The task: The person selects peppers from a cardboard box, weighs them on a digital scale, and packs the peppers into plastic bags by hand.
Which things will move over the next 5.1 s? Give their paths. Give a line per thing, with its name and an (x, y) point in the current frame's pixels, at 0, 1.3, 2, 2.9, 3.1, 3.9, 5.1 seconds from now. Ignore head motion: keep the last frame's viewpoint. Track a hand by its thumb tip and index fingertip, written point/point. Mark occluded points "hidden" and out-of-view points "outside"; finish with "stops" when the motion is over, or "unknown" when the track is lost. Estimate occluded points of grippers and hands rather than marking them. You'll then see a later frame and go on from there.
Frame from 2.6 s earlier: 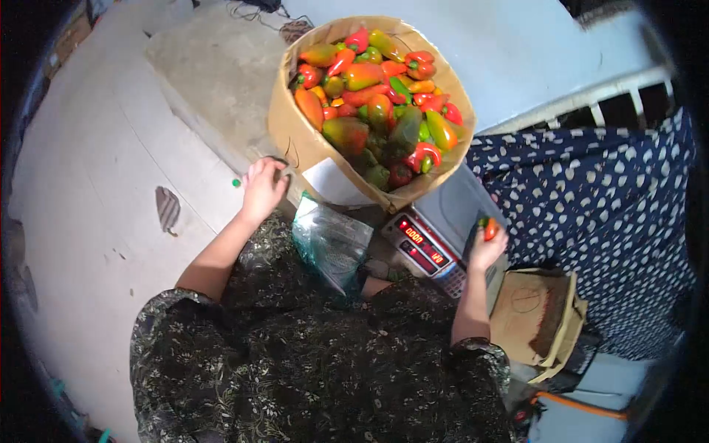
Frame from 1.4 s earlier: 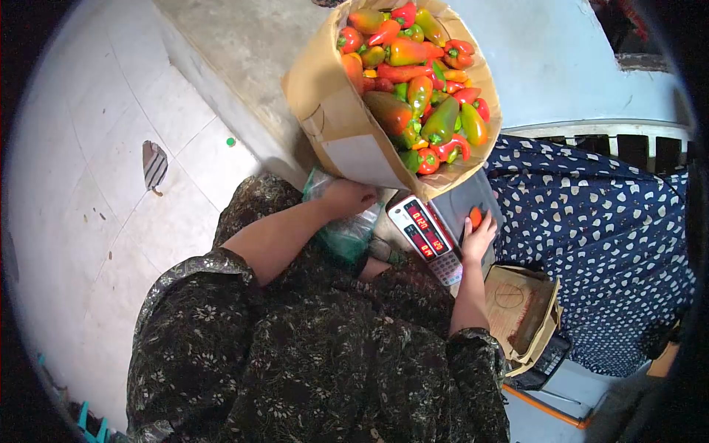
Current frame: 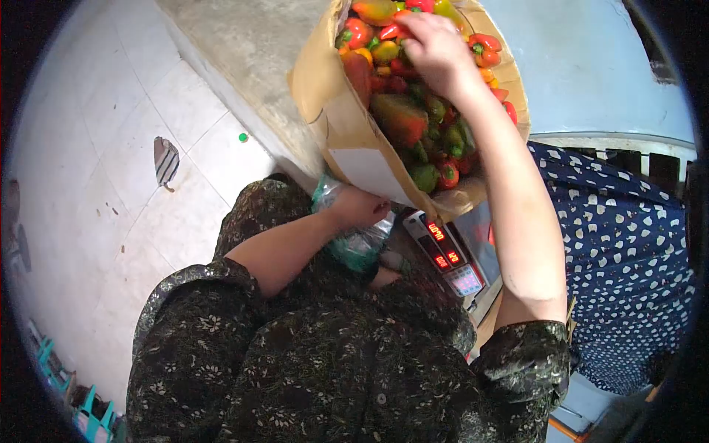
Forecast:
small tapered orange pepper: (394, 31) (550, 78) (520, 97) (500, 257) (492, 244) (496, 248) (504, 254)
long red pepper: hidden (478, 95) (491, 101) (495, 224) (483, 216) (472, 214) (472, 214)
right hand: (409, 38)/(407, 13) (542, 61)/(537, 55) (506, 107)/(501, 93) (501, 243)/(497, 241) (484, 234)/(485, 232) (496, 252)/(502, 251) (332, 420)/(310, 389)

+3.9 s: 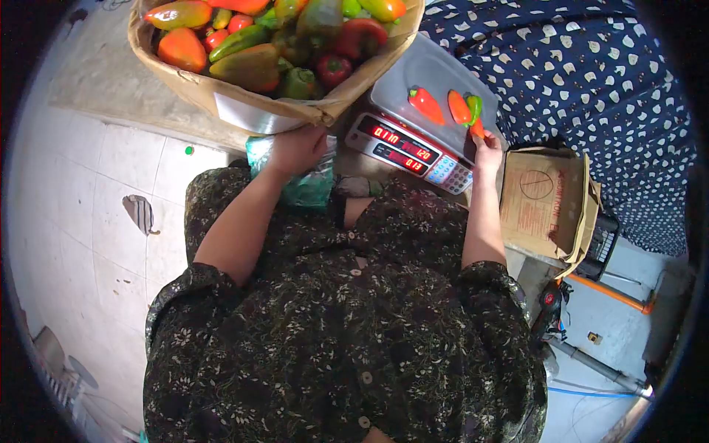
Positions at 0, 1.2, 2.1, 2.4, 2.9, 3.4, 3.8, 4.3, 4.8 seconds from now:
small stubby red pepper: hidden hidden hidden hidden hidden hidden outside (483, 84) (441, 88)
right hand: (478, 134)/(484, 131) (232, 424)/(185, 397) (425, 133)/(429, 130) (447, 108)/(448, 106) (382, 39)/(386, 17) (292, 15)/outside outside (499, 92)/(493, 83) (471, 80)/(469, 72)

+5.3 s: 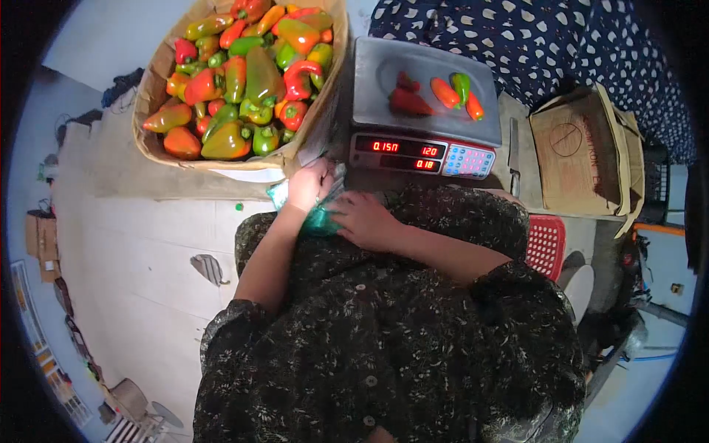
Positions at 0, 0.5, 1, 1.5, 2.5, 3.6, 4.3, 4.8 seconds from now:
clear green plastic bag: (315, 208) (339, 193) (346, 206) (341, 205) (351, 216) (343, 216) stops
small stubby red pepper: (408, 82) (408, 82) (408, 82) (408, 82) (475, 132) (425, 206) (449, 204) (306, 80)
left hand: (331, 174)/(328, 168) (366, 229)/(364, 211) (373, 235)/(365, 235) (347, 221)/(332, 206) (375, 244)/(370, 224) outside (466, 243)/(484, 214) (332, 125)/(323, 112)
right hand: (340, 233)/(336, 225) (376, 221)/(376, 215) (385, 229)/(380, 228) (372, 264)/(370, 264) (483, 141)/(470, 118) (427, 217)/(419, 208) (440, 187)/(429, 166) (407, 212)/(393, 204)

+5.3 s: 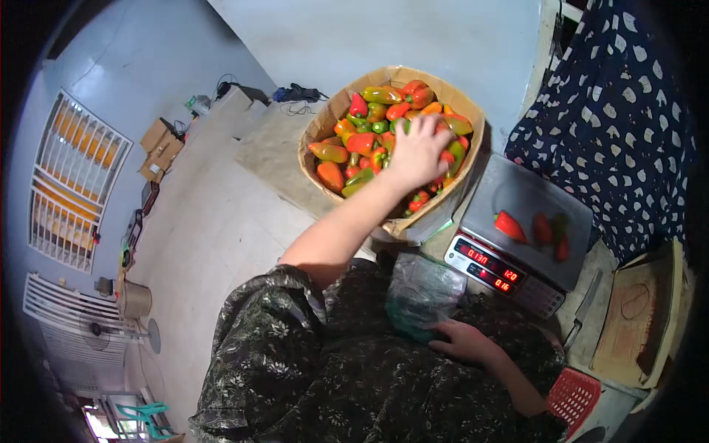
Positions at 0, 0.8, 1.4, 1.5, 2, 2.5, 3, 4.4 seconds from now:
clear green plastic bag: (424, 295) (423, 294) (422, 294) (422, 294) (427, 294) (432, 298) (420, 306) (432, 311)
glossy crimson pepper: (358, 105) (358, 105) (358, 105) (358, 105) (395, 80) (521, 209) (554, 222) (541, 220)
left hand: (443, 157)/(448, 134) (449, 133)/(466, 124) (433, 119)/(445, 109) (393, 99)/(399, 89) (410, 89)/(402, 79) (515, 210)/(525, 197) (498, 268)/(513, 267) (524, 220)/(536, 204)
right hand: (432, 346)/(434, 329) (431, 343)/(433, 327) (433, 340)/(433, 324) (434, 339)/(435, 324) (434, 333)/(436, 322) (439, 331)/(438, 317) (428, 323)/(429, 308) (525, 314)/(531, 299)

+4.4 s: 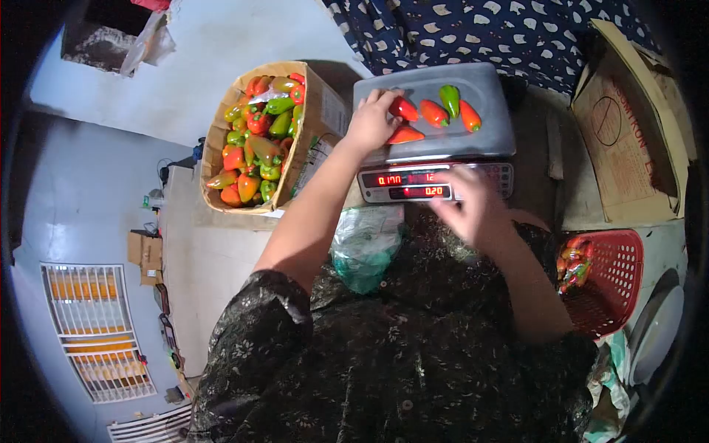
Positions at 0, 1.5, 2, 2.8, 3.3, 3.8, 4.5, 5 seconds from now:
clear green plastic bag: (366, 246) (366, 246) (366, 246) (366, 246) (366, 246) (366, 246) (366, 246) (331, 243)
glossy crimson pepper: (403, 109) (468, 193) (453, 217) (600, 114) hidden hidden hidden hidden
left hand: (398, 120)/(399, 98) (447, 217)/(426, 171) (436, 212)/(431, 196) (415, 201)/(405, 156) (384, 214)/(376, 179) (257, 179)/(249, 168) (251, 137)/(245, 125) (208, 131)/(218, 123)
right hand: (430, 212)/(434, 192) (470, 202)/(461, 188) (454, 222)/(451, 213) (614, 142)/(605, 134) unknown

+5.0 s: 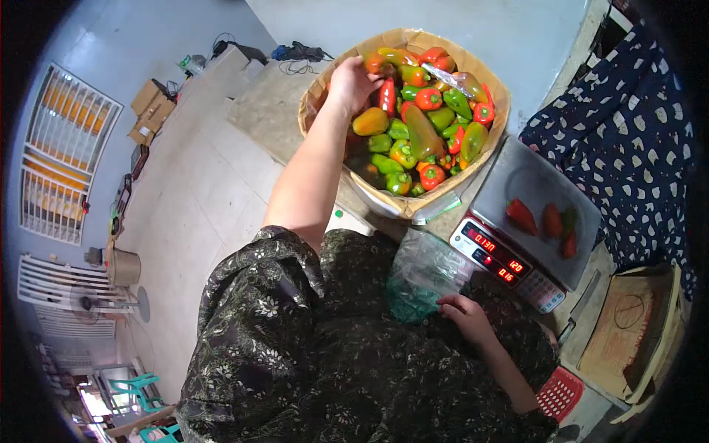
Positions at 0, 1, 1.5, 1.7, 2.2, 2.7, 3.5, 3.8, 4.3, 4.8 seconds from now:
clear green plastic bag: (425, 275) (429, 282) (440, 282) (439, 281) (433, 277) stops
small green-orange pepper: (374, 63) (548, 196) (510, 85) (410, 54) hidden hidden hidden hidden hidden hidden
olive green pepper: hidden hidden hidden hidden hidden hidden (430, 81) (425, 78) (395, 76) hidden
left hand: (364, 55)/(380, 56) (545, 211)/(542, 185) (507, 108)/(504, 78) (417, 73)/(399, 50) (414, 114)/(415, 94) (441, 126)/(441, 93) (443, 98)/(432, 70) (426, 86)/(425, 67) (381, 55)/(370, 58) (388, 77)/(395, 70)
right hand: (445, 308)/(440, 303) (436, 318)/(433, 312) (441, 327)/(438, 316) (436, 327)/(435, 315) stops

